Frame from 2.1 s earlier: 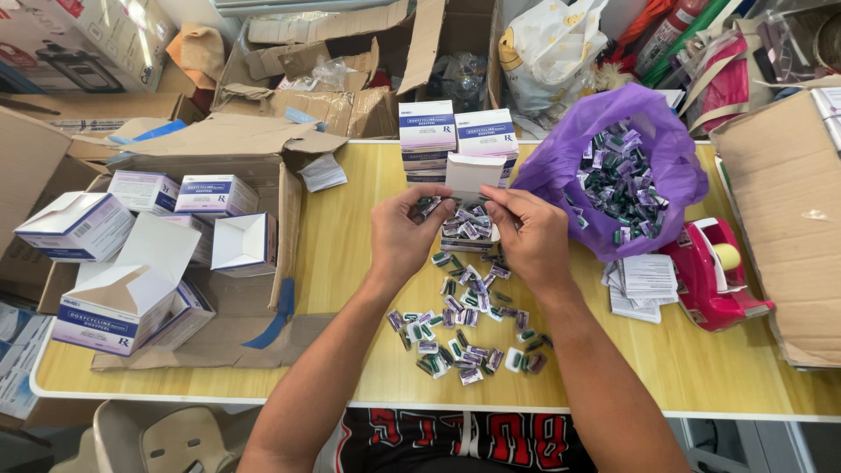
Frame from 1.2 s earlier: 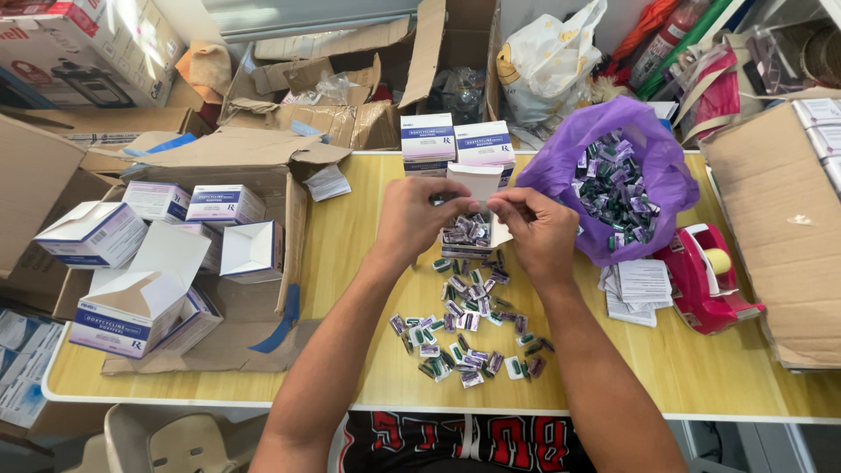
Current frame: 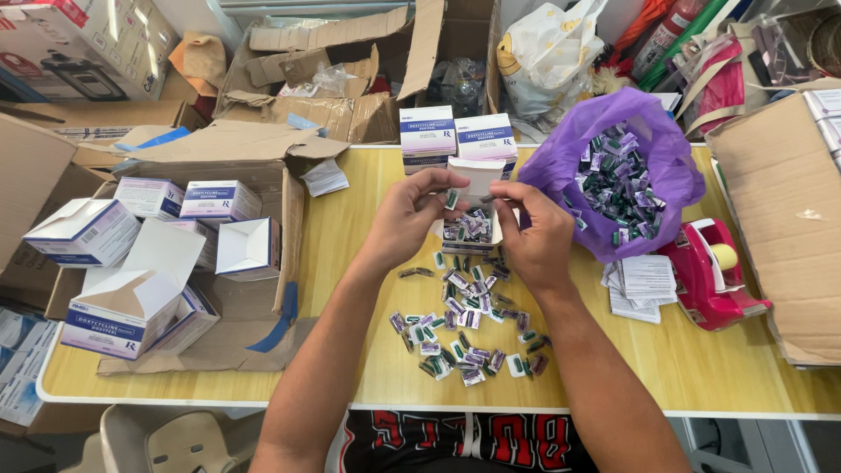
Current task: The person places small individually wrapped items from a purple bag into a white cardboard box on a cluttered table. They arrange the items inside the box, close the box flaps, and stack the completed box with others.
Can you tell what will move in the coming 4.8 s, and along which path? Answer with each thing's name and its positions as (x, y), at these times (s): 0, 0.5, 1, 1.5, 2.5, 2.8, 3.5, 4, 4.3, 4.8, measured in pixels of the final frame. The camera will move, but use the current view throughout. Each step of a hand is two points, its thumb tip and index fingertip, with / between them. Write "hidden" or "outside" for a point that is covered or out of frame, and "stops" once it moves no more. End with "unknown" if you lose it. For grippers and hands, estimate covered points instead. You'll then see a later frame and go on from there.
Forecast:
handful of green and purple capsule packets: (455, 200) (473, 204) (480, 202) (465, 204) hidden hidden hidden hidden hidden hidden
handful of green and purple capsule packets: (476, 294) (476, 294) (476, 294) (476, 294) (476, 236) (479, 204) (476, 196) (468, 205) (455, 203) (460, 207)
left hand: (442, 200)/(460, 185) (469, 199)/(472, 186) (484, 207)/(483, 198) (483, 207)/(474, 194) (459, 248)/(460, 239) (483, 219)/(480, 189) (466, 200)/(470, 185) (468, 210)/(474, 191) (466, 210)/(465, 191) (470, 209)/(464, 201)
right hand: (497, 200)/(498, 186) (474, 216)/(485, 192) (498, 197)/(504, 197) (499, 197)/(503, 183) (481, 247)/(478, 227) (491, 211)/(487, 185) (487, 213)/(484, 199) (505, 200)/(510, 186) (501, 202)/(505, 189) (501, 201)/(501, 188)

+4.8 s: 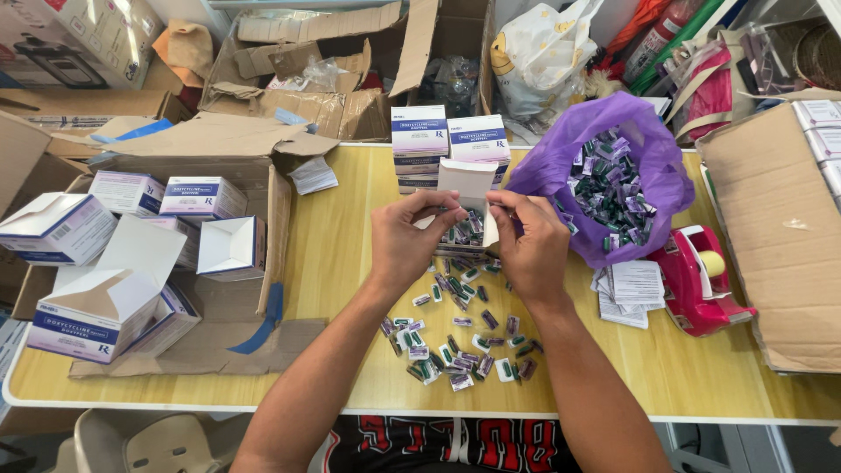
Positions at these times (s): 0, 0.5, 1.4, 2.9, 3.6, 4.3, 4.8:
handful of green and purple capsule packets: hidden hidden (464, 323) (472, 217) (445, 213) (453, 201) (464, 210)
left hand: (462, 212)/(456, 203) (466, 211)/(461, 199) (436, 397)/(414, 251) (460, 227)/(457, 213) (454, 214)/(449, 207) (447, 199)/(447, 183) (454, 203)/(448, 190)
right hand: (493, 205)/(494, 191) (501, 203)/(506, 196) (513, 285)/(519, 253) (479, 208)/(481, 182) (489, 204)/(492, 190) (478, 212)/(482, 204) (474, 217)/(483, 207)

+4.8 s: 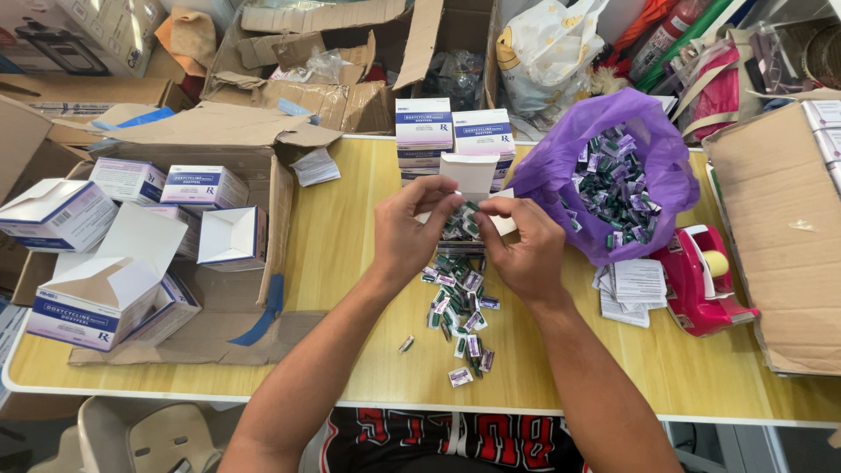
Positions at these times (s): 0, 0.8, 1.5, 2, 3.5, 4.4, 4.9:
left hand: (456, 200)/(450, 187) (453, 345)/(482, 278) (469, 226)/(474, 211) (463, 211)/(461, 198) (456, 205)/(448, 197) (473, 229)/(457, 210) (474, 216)/(460, 207)
right hand: (476, 215)/(486, 205) (499, 204)/(499, 194) (494, 207)/(491, 197) (479, 219)/(481, 207) (490, 213)/(501, 206) (474, 226)/(477, 216) (498, 209)/(505, 207)

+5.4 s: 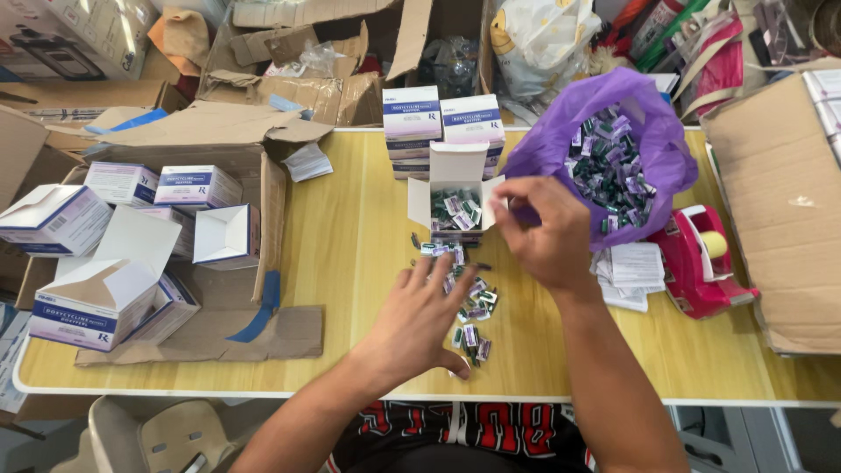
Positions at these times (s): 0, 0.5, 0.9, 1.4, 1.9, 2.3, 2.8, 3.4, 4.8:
handful of green and purple capsule packets: (470, 300) (453, 296) (457, 278) (459, 214) (461, 207) (443, 189) (438, 192) (439, 221) (425, 189)
left hand: (463, 385)/(472, 264) (435, 340)/(428, 268) (457, 281)/(454, 265) (464, 213)/(458, 198) (461, 212)/(461, 193) (446, 198)/(441, 180) (449, 197)/(439, 182) (464, 236)/(457, 220) (433, 192)/(428, 180)
right hand: (492, 200)/(502, 191) (462, 332)/(485, 261) (466, 280)/(463, 263) (473, 207)/(472, 189) (475, 210)/(478, 193) (497, 188)/(503, 177) (496, 190)/(501, 179) (487, 195)/(490, 184) (460, 214)/(472, 184)

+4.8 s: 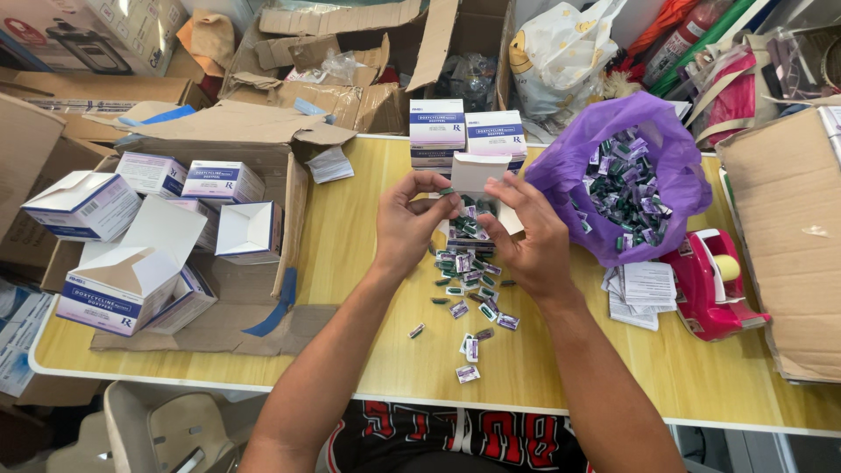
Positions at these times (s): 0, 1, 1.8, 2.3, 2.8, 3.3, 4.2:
handful of green and purple capsule packets: (449, 194) (464, 221) (483, 229) hidden hidden hidden hidden
left hand: (451, 199)/(446, 188) (486, 219)/(474, 211) (494, 242)/(495, 213) (503, 297)/(495, 276) (504, 245)/(491, 242) (499, 249)/(484, 245) (452, 296)/(451, 258)
right hand: (478, 220)/(492, 192) (572, 187)/(588, 191) (563, 189)/(558, 172) (532, 267)/(537, 255) (547, 266)/(552, 260) (576, 179)/(591, 144) (474, 288)/(476, 258)

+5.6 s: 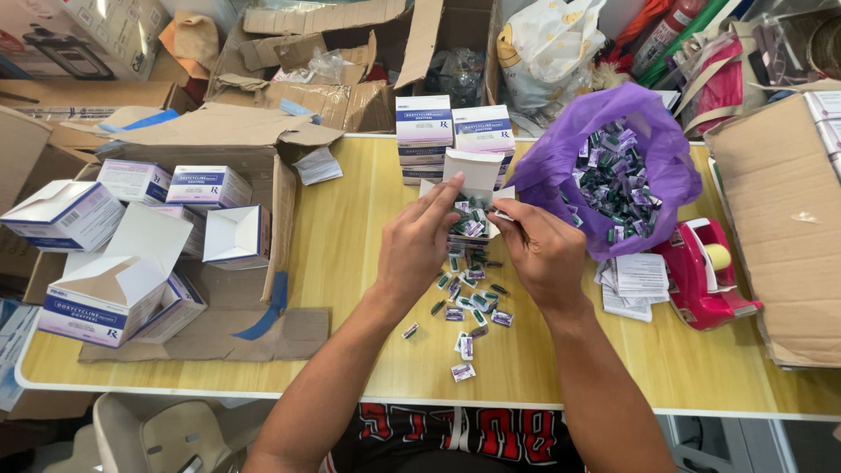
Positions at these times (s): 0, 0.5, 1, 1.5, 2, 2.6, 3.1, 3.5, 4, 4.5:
left hand: (456, 214)/(460, 176) (472, 226)/(475, 214) (448, 216)/(444, 179) (454, 217)/(444, 192) (484, 338)/(500, 283) (479, 253)/(479, 244) (445, 210)/(446, 192) (454, 218)/(457, 207) (434, 212)/(424, 207) (439, 293)/(419, 251)
right hand: (491, 216)/(499, 201) (483, 226)/(484, 209) (520, 210)/(522, 188) (505, 204)/(506, 183) (525, 199)/(524, 178) (507, 210)/(507, 194) (494, 215)/(499, 207) (478, 224)/(482, 208) (483, 249)/(491, 241) (460, 284)/(460, 250)

